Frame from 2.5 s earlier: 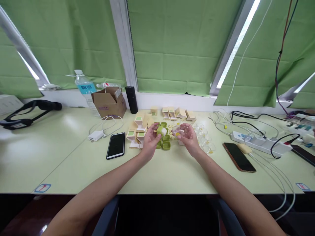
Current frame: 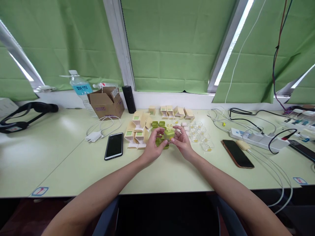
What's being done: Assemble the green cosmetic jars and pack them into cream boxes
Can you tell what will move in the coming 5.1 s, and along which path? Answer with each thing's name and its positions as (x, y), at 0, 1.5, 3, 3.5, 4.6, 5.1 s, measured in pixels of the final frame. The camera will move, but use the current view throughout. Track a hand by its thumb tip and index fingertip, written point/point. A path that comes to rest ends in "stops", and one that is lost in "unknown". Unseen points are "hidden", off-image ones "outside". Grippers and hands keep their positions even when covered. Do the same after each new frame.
green jar lid with loop and white insert: (169, 134) (176, 144) (174, 149) stops
clear jar base: (169, 139) (177, 149) (174, 152) (174, 152) (174, 152) hidden
cream cardboard box: (163, 110) (163, 110) (163, 110) (163, 108) (182, 118) (170, 128)
left hand: (168, 140)/(165, 130) (162, 135)/(164, 135) unknown
right hand: (171, 139)/(174, 128) (178, 150)/(176, 144) (177, 133)/(177, 136) (178, 131)/(176, 132) (179, 129)/(184, 120) (170, 139)/(174, 132)

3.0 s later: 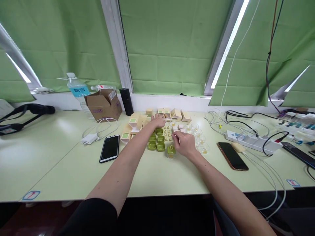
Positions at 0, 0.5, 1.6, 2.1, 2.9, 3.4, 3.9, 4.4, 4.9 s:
cream cardboard box: (160, 111) (159, 111) (174, 122) (162, 131) (157, 132) (157, 131) (159, 132) (161, 130) (156, 130)
right hand: (174, 135)/(173, 138) (174, 134)/(172, 135) (174, 131)/(180, 123) (165, 141)/(170, 134) (167, 144)/(164, 133) (165, 142)/(163, 134) (165, 140)/(164, 133) (167, 138)/(166, 131) (165, 142)/(162, 132)

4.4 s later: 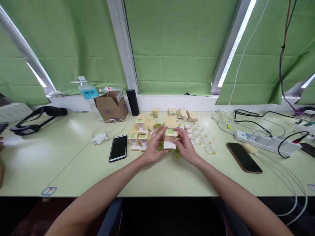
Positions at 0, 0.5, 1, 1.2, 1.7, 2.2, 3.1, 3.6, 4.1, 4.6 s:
green jar lid with loop and white insert: (177, 153) (177, 153) (177, 153) (177, 153) (177, 153) (177, 153) (177, 153) (180, 148) (189, 127) (187, 128)
clear jar base: (178, 155) (178, 155) (178, 155) (178, 155) (178, 155) (178, 155) (178, 155) (180, 153) (184, 131) (182, 131)
cream cardboard box: (171, 130) (167, 130) (166, 130) (165, 130) (167, 130) (168, 130) (161, 130) (162, 134) (175, 157) (175, 155)
left hand: (170, 151)/(167, 128) (164, 142)/(163, 129) (165, 140)/(162, 130) (164, 139)/(162, 131) (166, 143)/(163, 133) (167, 142)/(164, 134) (163, 138)/(155, 123) (166, 142)/(158, 127) (169, 160)/(178, 143) (174, 162)/(174, 143)
right hand: (174, 138)/(173, 131) (172, 142)/(168, 132) (171, 144)/(167, 132) (170, 144)/(167, 133) (170, 144)/(168, 134) (171, 142)/(169, 135) (176, 143)/(172, 131) (179, 154)/(179, 149) (184, 131)/(186, 123) (183, 131)/(185, 124)

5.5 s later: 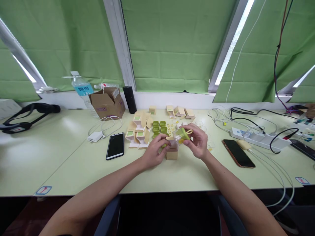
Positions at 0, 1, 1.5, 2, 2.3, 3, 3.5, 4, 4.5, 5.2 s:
green jar lid with loop and white insert: (182, 135) (173, 141) (172, 147) (172, 150) (172, 150) hidden hidden hidden hidden hidden
clear jar base: (177, 139) (171, 145) hidden hidden hidden hidden hidden hidden hidden hidden
left hand: (169, 147)/(171, 148) (163, 147)/(169, 133) (163, 147)/(169, 134) (163, 147)/(169, 134) (164, 145)/(169, 134) (169, 146)/(165, 137) (168, 146)/(167, 145) (166, 148)/(168, 147) (166, 151)/(168, 150) (165, 151)/(168, 153)
right hand: (183, 141)/(180, 130) (175, 147)/(174, 143) (174, 144)/(174, 147) (173, 147)/(174, 151) (179, 137)/(176, 138) (175, 146)/(173, 134) (176, 147)/(174, 141) (176, 149)/(177, 148) (177, 150)/(178, 150) (175, 145)/(182, 153)

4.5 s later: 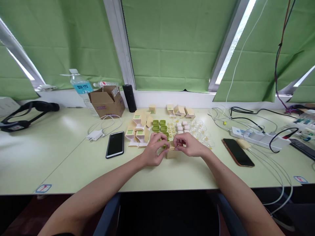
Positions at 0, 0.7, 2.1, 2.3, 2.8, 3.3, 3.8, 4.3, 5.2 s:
cream cardboard box: (172, 151) (172, 150) (172, 155) (172, 155) (173, 153) (162, 106) (160, 110) stops
left hand: (166, 149)/(168, 149) (165, 150)/(167, 152) (162, 154)/(174, 145) (167, 157)/(176, 146) (173, 156)/(178, 143) (160, 110)/(163, 102) (162, 118)/(163, 114) (164, 117)/(162, 114) (160, 129)/(163, 126)
right hand: (177, 149)/(178, 149) (175, 144)/(181, 151) (185, 139)/(178, 134) (183, 139)/(178, 134) (182, 138)/(177, 133) (180, 136)/(178, 130) (177, 138)/(175, 132) (176, 139)/(174, 132) (172, 144)/(175, 147)

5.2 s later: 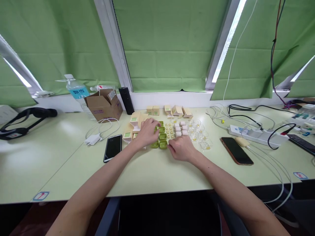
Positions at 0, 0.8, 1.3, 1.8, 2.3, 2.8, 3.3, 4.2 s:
green jar lid: (163, 145) (163, 140) (158, 133) (158, 133) (159, 131) (160, 134) (163, 138) (165, 139)
small cream pull loop: hidden hidden hidden (172, 131) (173, 131) (168, 133) (167, 137) (165, 139)
left hand: (158, 130)/(161, 127) (164, 145)/(163, 138) (159, 138)/(157, 130) (159, 138)/(158, 129) (161, 137)/(159, 127) (159, 138)/(162, 127) (162, 140)/(164, 132) (165, 143)/(165, 136)
right hand: (170, 145)/(173, 147) (176, 137)/(174, 136) (174, 136)/(173, 136) (173, 132)/(171, 133) (174, 127)/(176, 128) (169, 135)/(168, 131) (168, 137)/(166, 138) (167, 139)/(165, 143)

